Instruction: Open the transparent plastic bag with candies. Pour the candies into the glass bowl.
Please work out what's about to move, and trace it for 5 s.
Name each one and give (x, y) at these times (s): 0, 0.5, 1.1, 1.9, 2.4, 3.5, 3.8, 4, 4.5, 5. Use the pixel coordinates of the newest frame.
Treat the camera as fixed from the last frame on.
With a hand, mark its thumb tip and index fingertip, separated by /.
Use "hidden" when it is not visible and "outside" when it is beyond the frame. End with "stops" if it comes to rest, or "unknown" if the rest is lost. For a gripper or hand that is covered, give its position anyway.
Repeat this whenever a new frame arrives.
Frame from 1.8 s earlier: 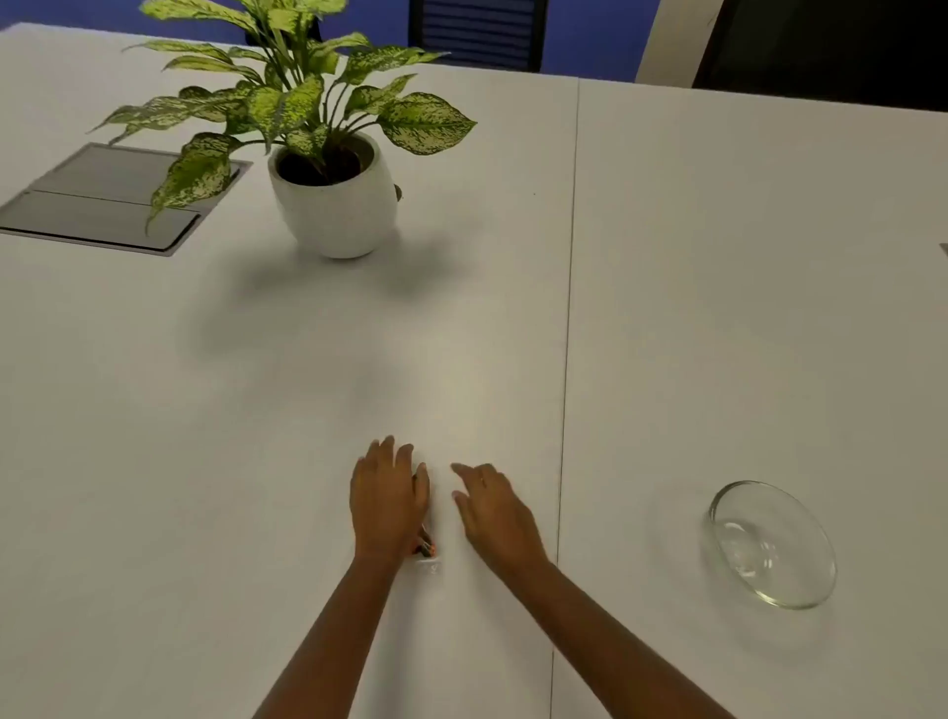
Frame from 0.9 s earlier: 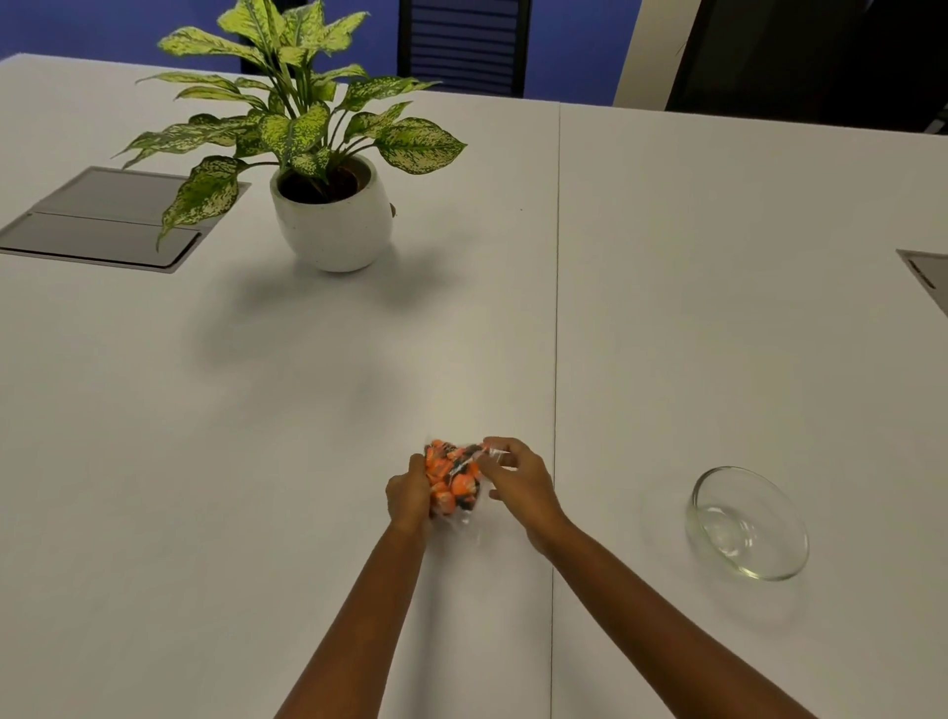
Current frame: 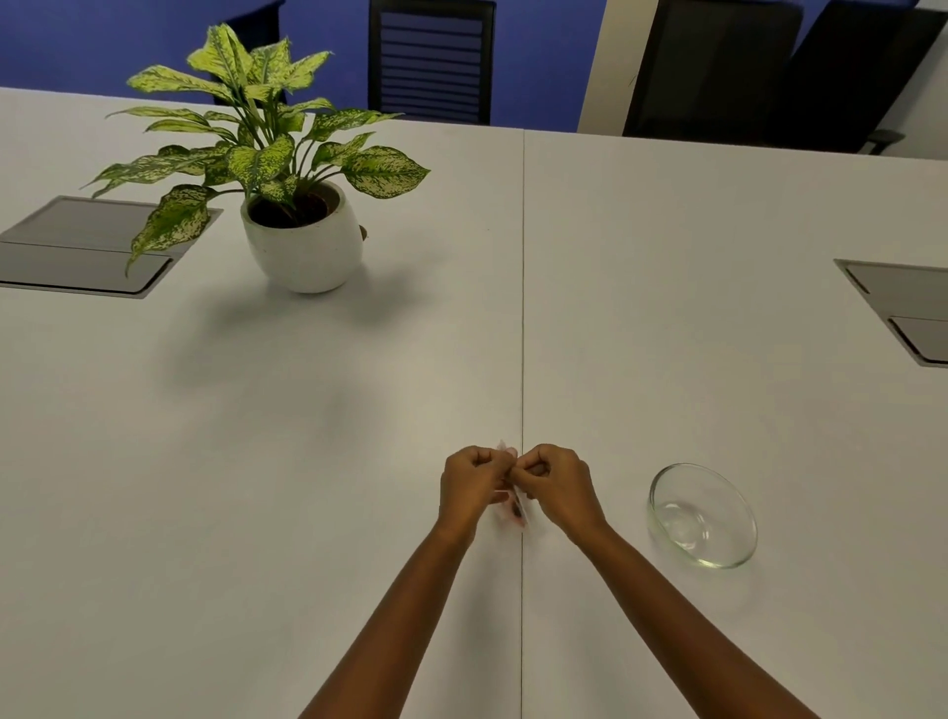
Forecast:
transparent plastic bag: (510, 491) (523, 494) (540, 492) (541, 472) (542, 467) (551, 452) (595, 435) (604, 445) (648, 464) (754, 483)
orange and black wrapped candies: (511, 506) (525, 507) (538, 508) (539, 491) (541, 481) (551, 450) (596, 433) (606, 442) (651, 465) (769, 494)
left hand: (510, 446)/(512, 461) (523, 449)/(527, 460) (529, 446)/(529, 460) (532, 453)/(537, 459) (532, 444)/(534, 449) (532, 419)/(530, 431) (564, 401)/(566, 416) (580, 410)/(581, 424) (621, 427)/(625, 435) (654, 454)/(644, 466)
right hand: (506, 459)/(511, 469) (526, 450)/(531, 455) (538, 445)/(544, 452) (550, 448)/(549, 452) (549, 446)/(552, 450) (615, 450)/(597, 438) (583, 457)/(548, 465) (599, 445)/(560, 440) (656, 455)/(629, 452) (789, 476)/(780, 477)

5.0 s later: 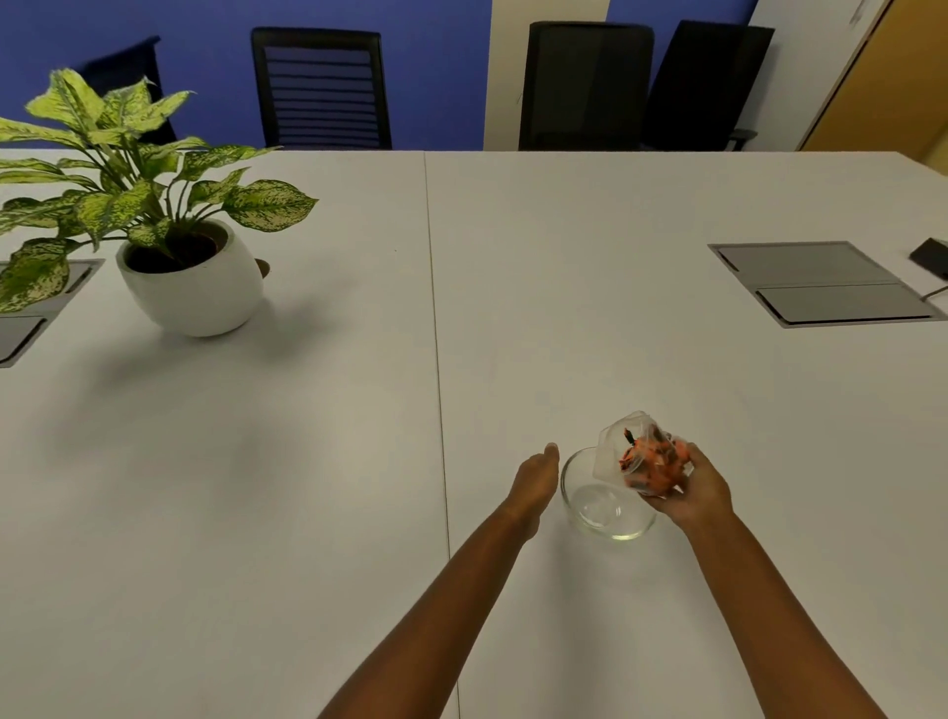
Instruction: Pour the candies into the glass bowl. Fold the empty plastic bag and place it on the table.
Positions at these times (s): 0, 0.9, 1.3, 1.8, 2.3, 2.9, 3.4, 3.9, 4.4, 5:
transparent plastic bag: (644, 455) (619, 454) (624, 433) (526, 428) (486, 432) (474, 458) (453, 479) (425, 435) (356, 480) (349, 495)
orange and black wrapped candies: (655, 463) (602, 494) (595, 498) stops
left hand: (552, 444)/(551, 457) (553, 457)/(585, 473) (582, 465)/(562, 446) (484, 411)/(490, 421) (440, 414)/(444, 424) (441, 424)/(440, 434) (434, 437)/(434, 443) (414, 462)/(408, 458) (335, 491)/(319, 482) (349, 516)/(331, 469)
right hand: (673, 443)/(664, 446) (637, 428)/(633, 420) (663, 394)/(652, 387) (579, 426)/(573, 414) (543, 431)/(537, 423) (514, 419)/(510, 425) (491, 438)/(490, 444) (470, 453)/(467, 451) (393, 490)/(402, 476) (375, 518)/(374, 476)

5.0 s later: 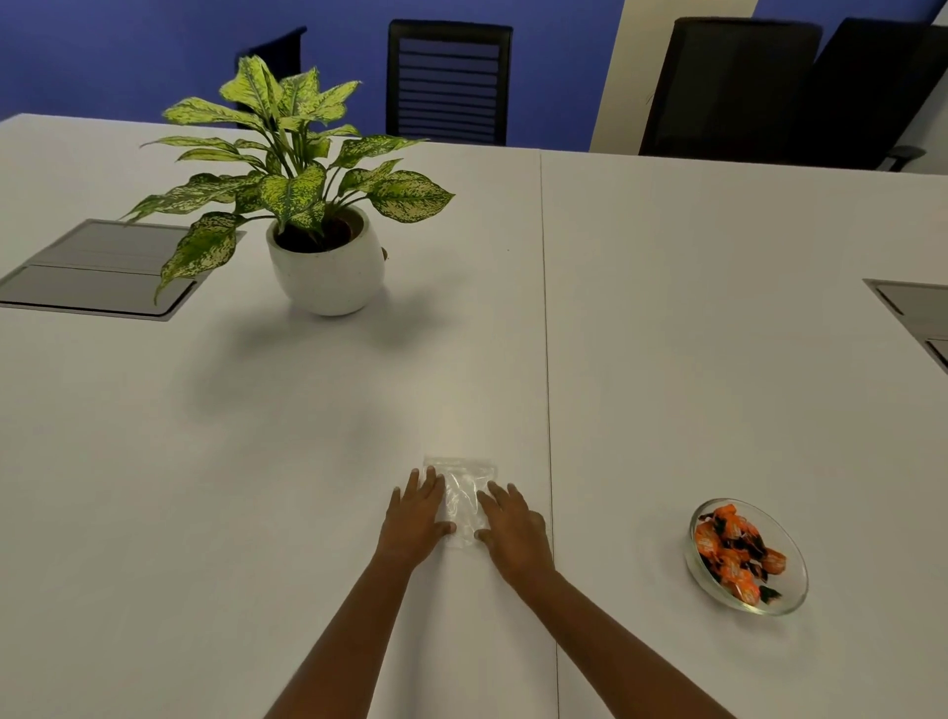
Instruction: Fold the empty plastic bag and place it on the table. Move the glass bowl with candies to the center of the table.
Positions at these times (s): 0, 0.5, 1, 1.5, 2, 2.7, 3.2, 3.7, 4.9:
orange and black wrapped candies: (736, 554) (736, 554) (736, 554) (736, 554) (759, 554) (678, 519) (603, 470) (587, 379) (546, 277)
glass bowl: (747, 557) (747, 557) (747, 557) (749, 558) (744, 557) (669, 521) (597, 470) (581, 387) (545, 289)
left hand: (453, 519)/(438, 467) (458, 493)/(447, 460) (596, 468)/(600, 460) (693, 507)/(706, 508) (678, 505)/(708, 507) (604, 483)/(627, 483) (535, 442)/(560, 440) (525, 368)/(544, 370) (506, 276)/(520, 283)
right hand: (480, 526)/(481, 482) (496, 497)/(500, 462) (688, 469)/(680, 461) (819, 541)/(791, 527) (803, 551)/(759, 532) (720, 506)/(683, 490) (647, 450)/(613, 441) (624, 369)/(595, 365) (574, 280)/(557, 278)

